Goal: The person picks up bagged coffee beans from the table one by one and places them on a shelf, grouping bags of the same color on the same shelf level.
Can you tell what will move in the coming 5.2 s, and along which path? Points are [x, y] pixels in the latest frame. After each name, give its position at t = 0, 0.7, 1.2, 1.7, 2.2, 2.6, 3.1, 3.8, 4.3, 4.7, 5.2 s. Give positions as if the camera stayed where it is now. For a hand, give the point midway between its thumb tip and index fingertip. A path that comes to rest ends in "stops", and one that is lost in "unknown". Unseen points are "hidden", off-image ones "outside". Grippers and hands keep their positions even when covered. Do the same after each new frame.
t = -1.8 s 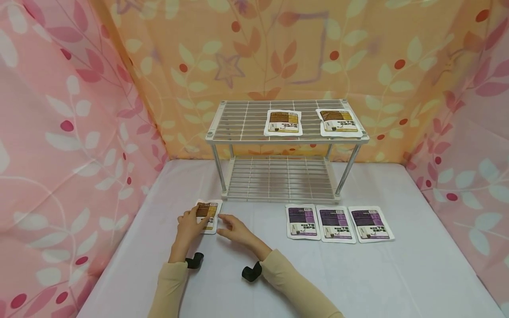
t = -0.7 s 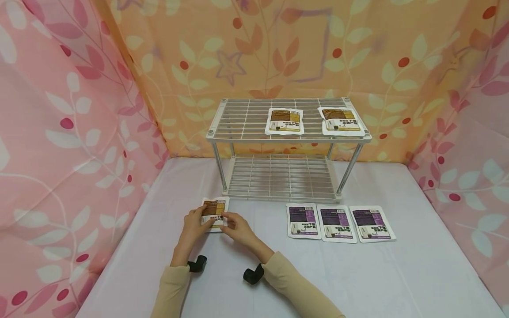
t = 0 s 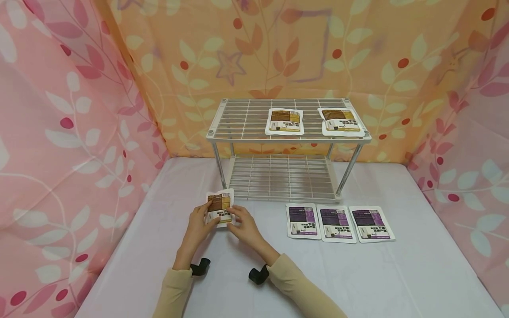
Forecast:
yellow-brown coffee bag: [220, 208] [223, 200] [225, 195] [228, 190] [231, 184] [232, 178] [234, 171] [236, 158] [237, 148] [237, 141] [238, 135]
left hand: [213, 211] [216, 205] [218, 201] [221, 198] [224, 194] [226, 189] [227, 184] [227, 173] [229, 165] [229, 160] [230, 151]
right hand: [225, 217] [231, 214] [234, 209] [236, 204] [239, 198] [241, 192] [243, 185] [244, 174] [247, 164] [246, 160] [247, 151]

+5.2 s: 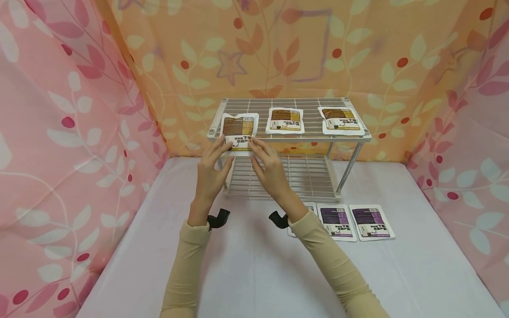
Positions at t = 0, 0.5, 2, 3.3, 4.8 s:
yellow-brown coffee bag: [239, 134] [239, 127] [242, 120] stops
left hand: [231, 150] [232, 141] [234, 127] [235, 134] [264, 176]
right hand: [248, 150] [248, 140] [247, 127] [250, 141] [269, 172]

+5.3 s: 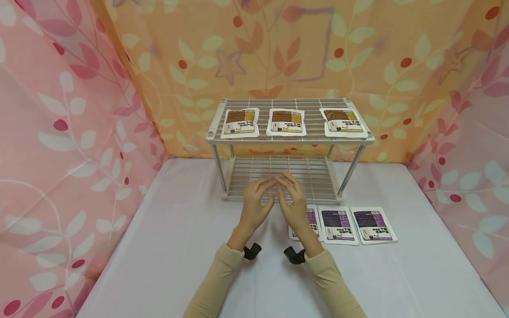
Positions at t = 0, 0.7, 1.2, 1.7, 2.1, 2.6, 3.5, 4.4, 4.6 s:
purple coffee bag: [305, 223] [305, 223] [305, 223] [305, 223] [303, 222] [302, 223] [300, 220] [293, 210] [290, 208]
left hand: [274, 190] [281, 204] [285, 212] [288, 219] [290, 221] [293, 223] [292, 225] [284, 218] [281, 218]
right hand: [277, 185] [287, 194] [297, 204] [309, 210] [314, 214] [313, 215] [310, 216] [299, 211] [297, 210]

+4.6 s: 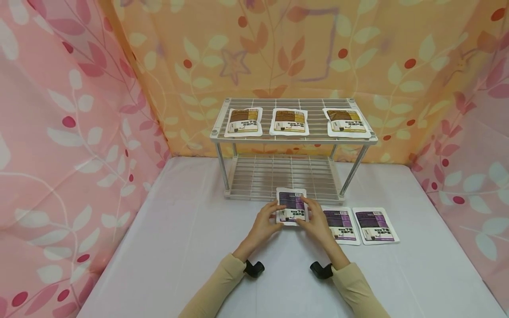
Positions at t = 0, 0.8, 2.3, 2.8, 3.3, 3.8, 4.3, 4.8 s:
purple coffee bag: [292, 207] [278, 200] [257, 190] [253, 186] [250, 184] stops
left hand: [283, 217] [268, 210] [248, 200] [245, 195] [245, 190] [246, 188] [249, 188] [256, 188]
right hand: [299, 209] [287, 209] [265, 201] [259, 196] [255, 194] [253, 193] [253, 191] [260, 189]

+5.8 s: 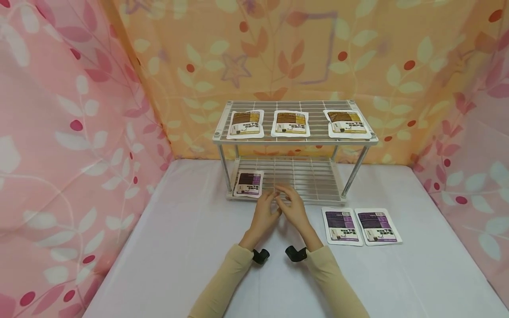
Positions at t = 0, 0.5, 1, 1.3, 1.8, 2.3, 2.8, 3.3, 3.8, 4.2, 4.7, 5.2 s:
purple coffee bag: [342, 226] [342, 226] [342, 226] [342, 226] [342, 226] [342, 226] [342, 226] [337, 226] [330, 221] [324, 216] [315, 210] [307, 205]
left hand: [279, 202] [291, 207] [301, 212] [306, 215] [315, 222] [324, 225] [327, 226] [329, 226] [324, 224] [317, 220] [306, 218] [297, 214]
right hand: [275, 193] [287, 197] [303, 201] [313, 203] [336, 207] [347, 213] [349, 219] [346, 220] [338, 220] [332, 216] [323, 211] [314, 212]

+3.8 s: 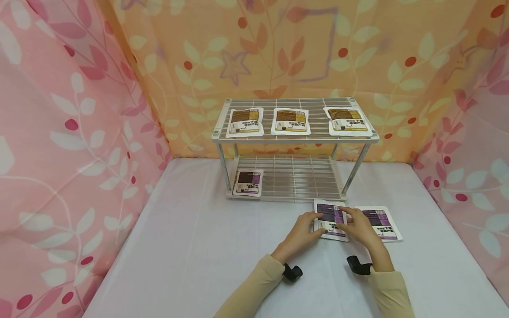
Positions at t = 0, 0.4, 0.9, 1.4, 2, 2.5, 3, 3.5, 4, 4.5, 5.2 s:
purple coffee bag: [331, 220] [325, 215] [316, 208] [307, 204] [297, 198] [290, 193] [287, 187] [286, 185] stops
left hand: [324, 223] [318, 219] [306, 216] [297, 213] [286, 208] [281, 203] [280, 196] [281, 193] [281, 192] [284, 194] [298, 204]
right hand: [339, 218] [333, 215] [323, 210] [315, 211] [304, 207] [297, 202] [294, 197] [292, 194] [291, 192] [293, 194] [310, 199]

